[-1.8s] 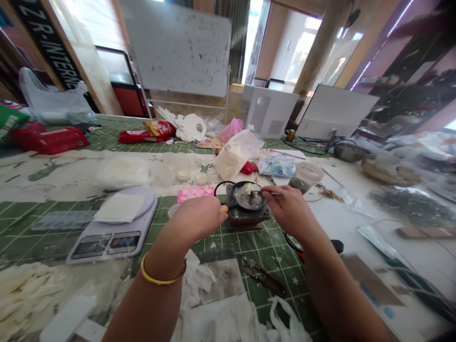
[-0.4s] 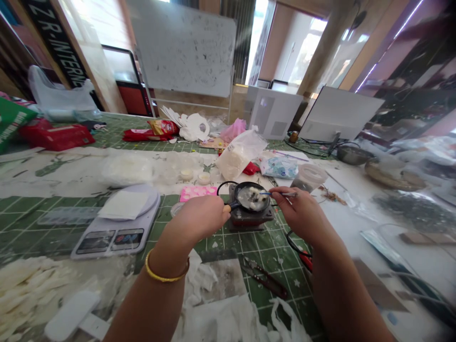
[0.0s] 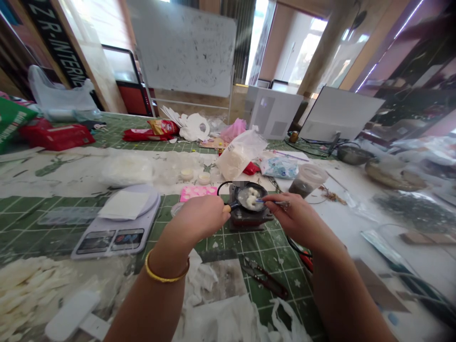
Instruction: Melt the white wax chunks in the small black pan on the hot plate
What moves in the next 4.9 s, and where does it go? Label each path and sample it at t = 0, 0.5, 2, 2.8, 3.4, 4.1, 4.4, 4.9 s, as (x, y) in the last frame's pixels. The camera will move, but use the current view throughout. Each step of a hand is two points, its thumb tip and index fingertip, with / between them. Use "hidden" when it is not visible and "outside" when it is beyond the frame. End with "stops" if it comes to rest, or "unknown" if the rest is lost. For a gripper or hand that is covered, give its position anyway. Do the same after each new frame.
left hand: (231, 210)/(217, 221) (230, 211)/(217, 222) (231, 211)/(218, 222) (231, 212)/(217, 222) (233, 213)/(219, 222) (264, 198)/(268, 199) (262, 198)/(264, 199) (260, 197)/(260, 196)
right hand: (272, 201)/(264, 199) (269, 204)/(260, 200) (267, 207)/(258, 203) (267, 201)/(260, 197) (270, 206)/(262, 202) (267, 205)/(265, 196) (326, 239)/(330, 237) (336, 248)/(334, 254)

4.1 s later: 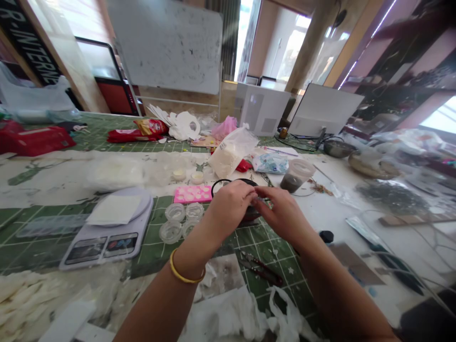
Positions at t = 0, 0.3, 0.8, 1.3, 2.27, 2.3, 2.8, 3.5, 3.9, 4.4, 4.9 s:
thin blue stirring tool: (254, 198) hidden hidden hidden hidden hidden (259, 196) (268, 185) (263, 191) (255, 191) (261, 194)
left hand: (256, 194)/(260, 194) (254, 194)/(257, 195) (252, 193)/(253, 192) (253, 193)/(252, 193) (257, 198)/(258, 193) (255, 198)/(254, 188) (229, 207)/(214, 217) (228, 210)/(213, 221) (229, 212)/(216, 220) (227, 216)/(216, 221) (229, 216)/(216, 222)
right hand: (260, 201)/(257, 192) (314, 228)/(318, 226) (324, 236)/(322, 241) (329, 238)/(321, 241) (253, 198)/(248, 199) (254, 196)/(250, 198) (263, 186)/(259, 192) (270, 186)/(261, 188) (263, 192)/(256, 194) stops

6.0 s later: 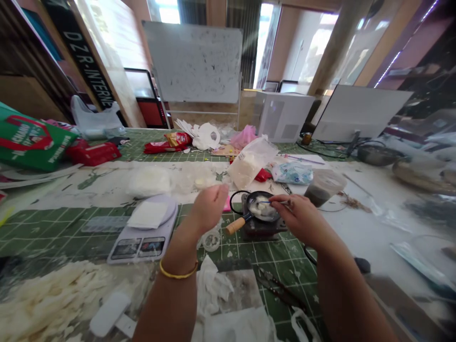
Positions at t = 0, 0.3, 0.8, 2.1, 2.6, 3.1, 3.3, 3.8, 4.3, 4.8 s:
thin blue stirring tool: (271, 201) (274, 202) (279, 213) (273, 209) (283, 205) (268, 210) (285, 208) (274, 211) (287, 206) (279, 206)
left hand: (230, 185)/(225, 203) (255, 219)/(236, 232) (247, 227)/(238, 235) (246, 228)/(235, 234) (245, 229)/(234, 234) stops

